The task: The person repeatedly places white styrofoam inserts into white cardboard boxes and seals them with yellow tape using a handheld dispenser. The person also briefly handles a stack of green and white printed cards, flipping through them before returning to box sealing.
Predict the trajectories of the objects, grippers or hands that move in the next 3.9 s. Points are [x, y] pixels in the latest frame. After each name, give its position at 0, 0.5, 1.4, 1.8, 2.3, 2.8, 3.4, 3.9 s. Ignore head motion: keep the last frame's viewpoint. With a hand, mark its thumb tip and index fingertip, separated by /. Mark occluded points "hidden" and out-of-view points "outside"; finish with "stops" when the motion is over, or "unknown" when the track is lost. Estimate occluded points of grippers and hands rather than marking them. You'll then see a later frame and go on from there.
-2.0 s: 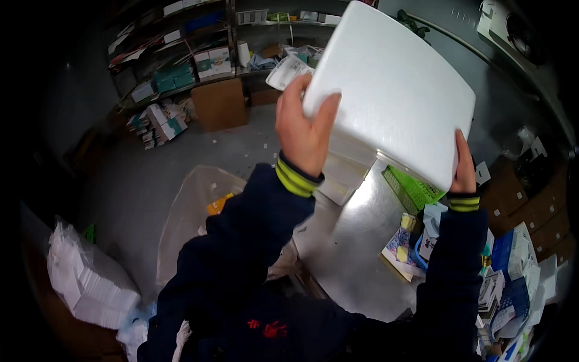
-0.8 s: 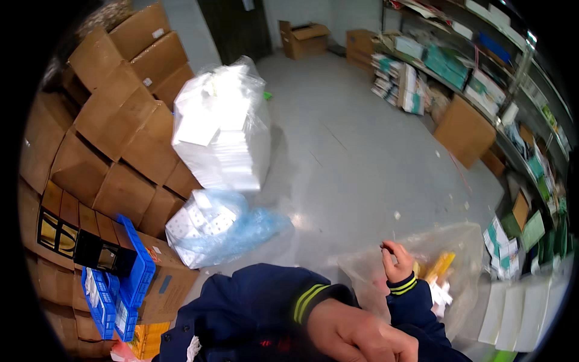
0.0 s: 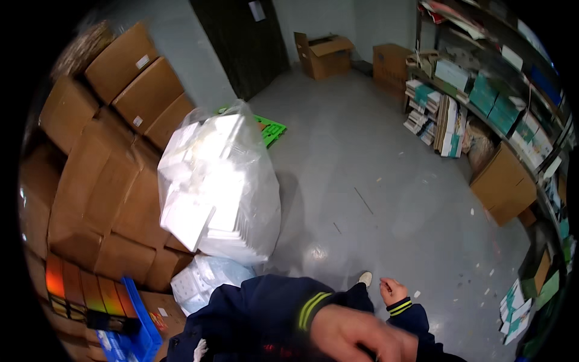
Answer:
left hand: outside [411, 193]/[406, 195] outside outside unknown
right hand: [383, 287]/[384, 281] [413, 254]/[414, 255] outside outside unknown

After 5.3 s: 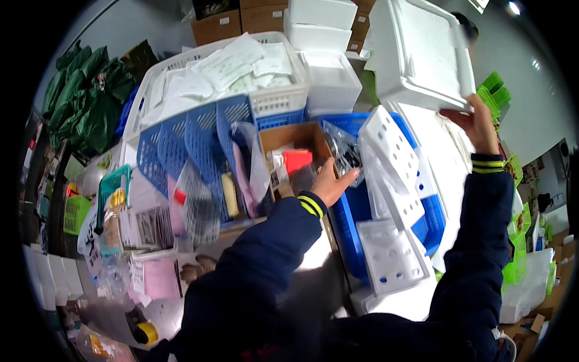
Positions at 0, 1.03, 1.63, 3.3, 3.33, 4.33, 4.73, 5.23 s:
open white foam box: [423, 54] [258, 317] [244, 307] [178, 317] [178, 313] hidden hidden hidden
open white foam box: [329, 80] [329, 80] [338, 80] [257, 309] [258, 303] [253, 294] stops
open white foam box: hidden hidden hidden [332, 103] [332, 103] [334, 98] [335, 98] [338, 86]
left hand: [352, 178]/[338, 164] [198, 257]/[195, 249] [213, 263]/[201, 243] [225, 293]/[217, 281] [225, 294]/[218, 281] [219, 300]/[213, 288] stops
right hand: [465, 94]/[450, 95] [295, 334]/[300, 319] [337, 106]/[343, 87] [339, 153]/[343, 143] [349, 134]/[353, 126] [330, 117]/[328, 112] stops

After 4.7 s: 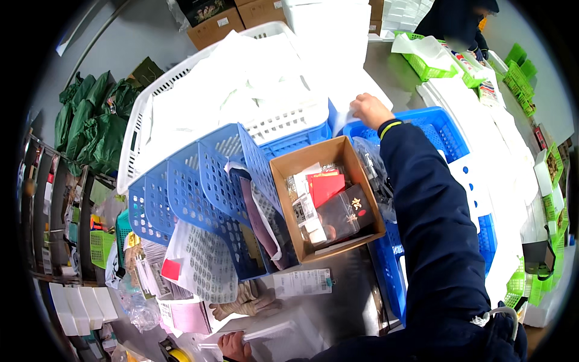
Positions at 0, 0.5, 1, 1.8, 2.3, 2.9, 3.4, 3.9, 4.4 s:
open white foam box: hidden hidden [210, 352] outside outside outside outside [198, 361] outside
open white foam box: [280, 337] [278, 338] [287, 344] outside outside outside outside outside outside
open white foam box: [358, 96] [361, 81] [453, 100] outside outside outside outside outside outside
left hand: [247, 341]/[241, 330] [249, 343]/[242, 332] [250, 338]/[242, 327] outside outside outside outside outside outside
right hand: [357, 115]/[355, 109] [361, 120]/[358, 115] [440, 121]/[442, 113] outside outside [352, 359]/[357, 344] outside/[353, 354] outside/[350, 349] [311, 273]/[314, 269]

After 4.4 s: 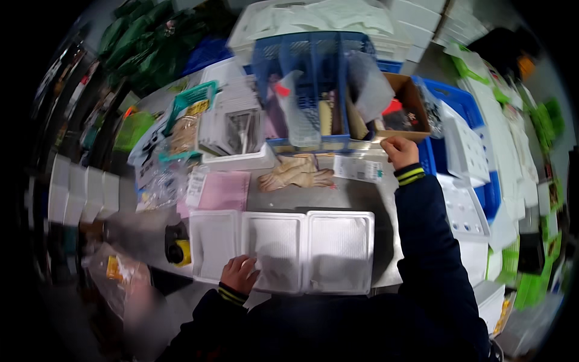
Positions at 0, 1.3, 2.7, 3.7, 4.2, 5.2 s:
left hand: [257, 273]/[251, 258] [135, 345]/[131, 342] [98, 309]/[98, 308] [81, 219]/[82, 217] [79, 170]/[80, 167] [92, 114]/[90, 110]
right hand: [383, 143]/[383, 145] [128, 332]/[136, 342] [89, 300]/[91, 302] [65, 199]/[65, 200] [50, 167]/[49, 169] [92, 97]/[93, 97]

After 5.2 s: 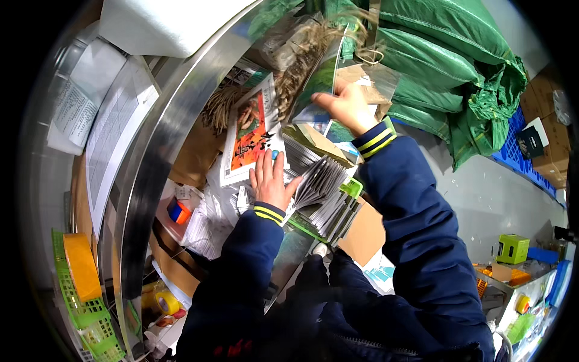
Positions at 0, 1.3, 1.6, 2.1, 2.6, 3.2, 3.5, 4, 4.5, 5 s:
green and white printed brochure: [318, 81] [457, 300] [288, 210] [278, 191] [293, 211] [290, 214] [276, 209] [281, 222] [305, 228] [320, 283]
left hand: [299, 178]/[283, 154] [341, 214]/[361, 207] [187, 172]/[187, 159] [319, 245]/[308, 213] [296, 227]/[299, 226] [279, 217]/[286, 226] [267, 207]/[274, 201] [291, 213]/[286, 180] [303, 167]/[299, 158] [336, 268]/[347, 239]
right hand: [327, 95]/[328, 95] outside/[489, 359] [379, 260]/[381, 244] [353, 239]/[357, 238] [307, 246]/[333, 211] [345, 221]/[362, 197] [305, 222]/[325, 196] [304, 229]/[304, 223] [370, 242]/[379, 230] [344, 235]/[335, 216]

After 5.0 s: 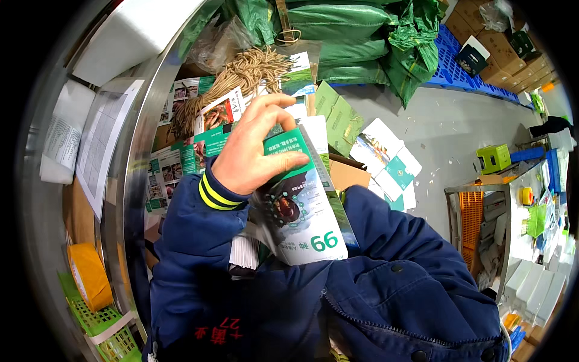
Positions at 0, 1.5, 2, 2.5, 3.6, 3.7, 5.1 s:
green and white printed brochure: [299, 197] [282, 214] [276, 166] [274, 189] [261, 262] stops
green and white printed brochure: [213, 149] [213, 149] [213, 149] [213, 149] [241, 159] [241, 158] [267, 144]
left hand: [296, 157]/[292, 129] [285, 177]/[278, 137] [243, 155]/[248, 155] [252, 181]/[258, 176] [274, 150]/[278, 147] [273, 150]/[277, 147] [262, 116]/[260, 101]
right hand: [304, 156]/[292, 148] [287, 175]/[274, 185] [331, 169]/[320, 154] [305, 199]/[301, 180] [318, 149]/[329, 146] [317, 148]/[326, 145] [286, 160]/[285, 134]

